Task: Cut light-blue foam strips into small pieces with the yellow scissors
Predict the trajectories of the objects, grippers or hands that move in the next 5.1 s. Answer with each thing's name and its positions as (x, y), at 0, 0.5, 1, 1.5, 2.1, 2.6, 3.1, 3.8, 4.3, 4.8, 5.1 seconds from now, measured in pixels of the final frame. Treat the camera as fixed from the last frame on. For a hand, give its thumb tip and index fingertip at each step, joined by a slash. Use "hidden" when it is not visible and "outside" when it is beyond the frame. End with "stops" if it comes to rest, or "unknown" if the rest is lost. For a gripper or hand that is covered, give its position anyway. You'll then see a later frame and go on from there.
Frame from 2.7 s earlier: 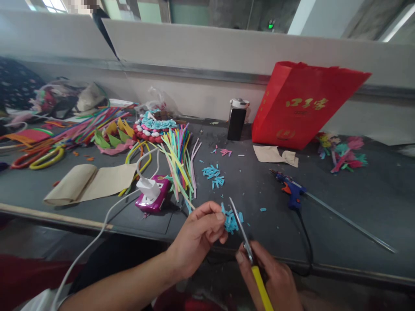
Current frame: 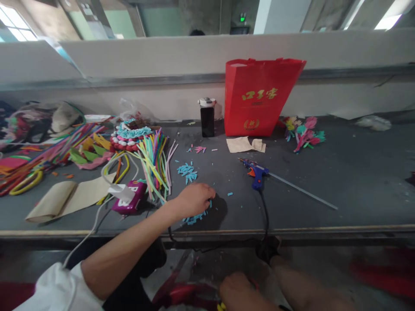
scissors with yellow and red handles: (221, 307) (221, 307) (219, 299) (229, 229) (215, 230) (216, 230) (216, 233) (215, 233) (215, 234) (222, 230) (227, 224)
small light-blue foam piece: hidden hidden (201, 183) (192, 185) (188, 192) (190, 194) (191, 196) (192, 197) (194, 198) (193, 199) (207, 214)
left hand: (206, 202)/(212, 203) (207, 204)/(211, 206) (198, 190)/(197, 189) (193, 192)/(191, 193) (191, 198)/(189, 198) (194, 202)/(190, 202) (194, 204)/(191, 204) (195, 205)/(192, 206) (197, 205)/(193, 206) (196, 207)/(193, 207) (203, 220)/(202, 223)
right hand: (229, 305)/(225, 300) (229, 307)/(227, 303) (220, 309)/(215, 299) (221, 231)/(222, 218) (211, 232)/(213, 218) (213, 234)/(215, 220) (212, 235)/(214, 221) (211, 236)/(212, 225) (210, 239)/(212, 227) (211, 231)/(213, 229) (214, 226)/(216, 224)

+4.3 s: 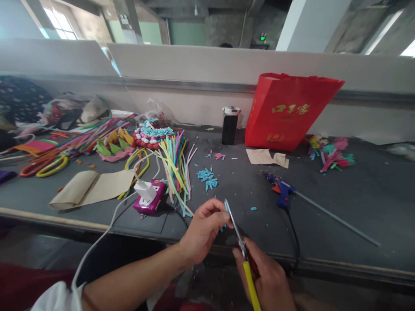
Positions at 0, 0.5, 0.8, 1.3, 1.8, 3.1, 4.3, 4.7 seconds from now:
scissors with yellow and red handles: (243, 251) (256, 248) (263, 242) (257, 238) (262, 238) (252, 238) (242, 249) (240, 252)
small light-blue foam piece: (226, 206) (226, 208) (238, 226) hidden hidden (234, 218) (227, 213) (225, 215)
left hand: (230, 215)/(226, 215) (229, 216)/(226, 216) (232, 232)/(233, 236) (233, 242)/(235, 248) (244, 239)/(239, 244) (233, 222)/(231, 224) (226, 217)/(224, 218) (223, 217)/(222, 218)
right hand: (238, 255)/(238, 241) (244, 246)/(243, 244) (249, 242)/(246, 239) (242, 237)/(241, 243) (245, 238)/(244, 239) (239, 239)/(237, 241) (231, 252)/(230, 248) (230, 256)/(229, 252)

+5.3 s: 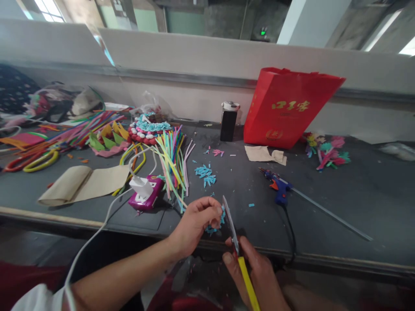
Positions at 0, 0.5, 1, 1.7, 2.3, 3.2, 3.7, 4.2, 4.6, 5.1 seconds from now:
scissors with yellow and red handles: (237, 247) (237, 248) (236, 249) (240, 248) (238, 249) (256, 241) (262, 237) (261, 237) (243, 247) (234, 239)
small light-blue foam piece: (222, 208) (224, 205) (221, 203) (220, 204) (221, 205) (235, 234) (239, 235) (238, 238) (219, 198) (216, 198)
left hand: (223, 210)/(220, 214) (225, 207)/(221, 212) (225, 209)/(221, 213) (225, 209)/(219, 212) (226, 209)/(220, 213) (230, 237)/(232, 242) (234, 236)/(234, 239) (239, 240)/(234, 241) (219, 204)/(216, 206) (217, 204)/(214, 205)
right hand: (227, 253)/(226, 248) (229, 254)/(230, 246) (228, 256)/(231, 245) (231, 253)/(232, 248) (230, 254)/(233, 244) (241, 241)/(237, 239) (245, 235)/(241, 239) (243, 234)/(239, 238) (231, 250)/(237, 235) (230, 241)/(233, 230)

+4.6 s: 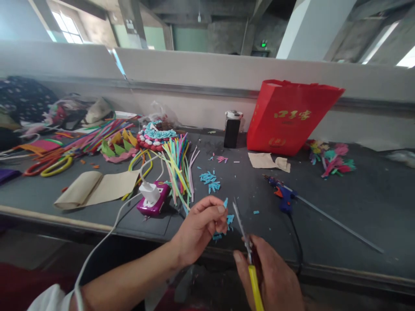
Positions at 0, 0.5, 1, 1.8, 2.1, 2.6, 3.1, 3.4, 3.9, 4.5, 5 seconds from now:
scissors with yellow and red handles: (249, 253) (240, 245) (265, 249) (285, 287) (270, 292) (272, 281) (252, 297) (245, 303) (246, 307) (247, 309) (245, 302)
small light-blue foam piece: (226, 203) (222, 203) (244, 239) (240, 285) (246, 289) (241, 263) (223, 242) (219, 248) (221, 252) (220, 253) hidden
left hand: (226, 209)/(222, 211) (223, 209)/(220, 210) (236, 245)/(236, 252) (230, 288)/(234, 298) (236, 290)/(239, 299) (235, 266)/(233, 270) (221, 242)/(218, 237) (217, 250)/(214, 245) (217, 252)/(215, 248) (218, 253)/(214, 248) (213, 198)/(212, 192)
right hand: (238, 256)/(243, 241) (236, 246)/(239, 236) (250, 252)/(246, 248) (265, 281)/(258, 281) (255, 291)/(249, 286) (254, 285)/(251, 279) outside/(234, 294) outside/(231, 309) outside (235, 310)/outside (234, 304)/outside

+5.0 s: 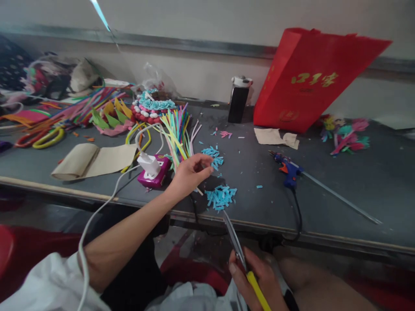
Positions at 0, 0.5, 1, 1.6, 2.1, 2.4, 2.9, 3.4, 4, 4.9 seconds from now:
scissors with yellow and red handles: (243, 261) (245, 262) (251, 259) (253, 247) (265, 210) (248, 209) (244, 211) (244, 212) (249, 216) (258, 215)
small light-blue foam piece: hidden hidden hidden (225, 183) (236, 176) (225, 172) (223, 174) (222, 174) (221, 176) (233, 204)
left hand: (215, 171)/(213, 165) (227, 186)/(229, 184) (227, 186)/(229, 187) (226, 186)/(222, 188) (236, 180)/(234, 179) (226, 178)/(223, 177) (226, 179)/(222, 178) (225, 180)/(221, 179) (224, 181)/(220, 180) (235, 217)/(243, 221)
right hand: (232, 263)/(231, 269) (235, 265)/(232, 270) (238, 261)/(236, 265) (243, 248)/(240, 246) (258, 210)/(258, 201) (248, 214)/(247, 197) (245, 217)/(244, 200) (248, 218)/(243, 203) (248, 217)/(245, 208) (245, 213)/(241, 216)

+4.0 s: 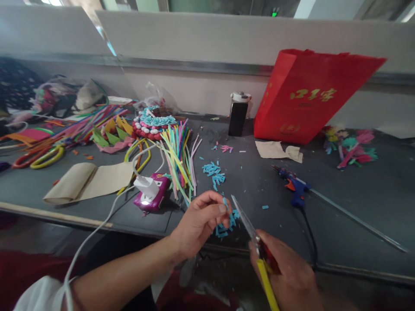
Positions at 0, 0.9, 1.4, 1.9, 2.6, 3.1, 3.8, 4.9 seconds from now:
scissors with yellow and red handles: (258, 246) (269, 249) (275, 264) (270, 248) (252, 243) (252, 243) (253, 244) (259, 248)
small light-blue foam piece: (225, 202) (239, 237) (248, 259) (232, 208) (227, 204) (226, 205) (225, 204) (225, 207)
left hand: (228, 208)/(224, 207) (242, 251)/(251, 256) (251, 259)/(248, 261) (234, 215)/(231, 214) (229, 210)/(225, 211) (231, 215)/(226, 216) (228, 207)/(226, 213) (228, 214)/(224, 216)
right hand: (256, 248)/(253, 237) (253, 247)/(249, 248) (256, 258)/(252, 260) (260, 246)/(260, 235) (259, 249)/(252, 233) (261, 250)/(252, 235) (255, 249)/(253, 234) (256, 250)/(254, 239)

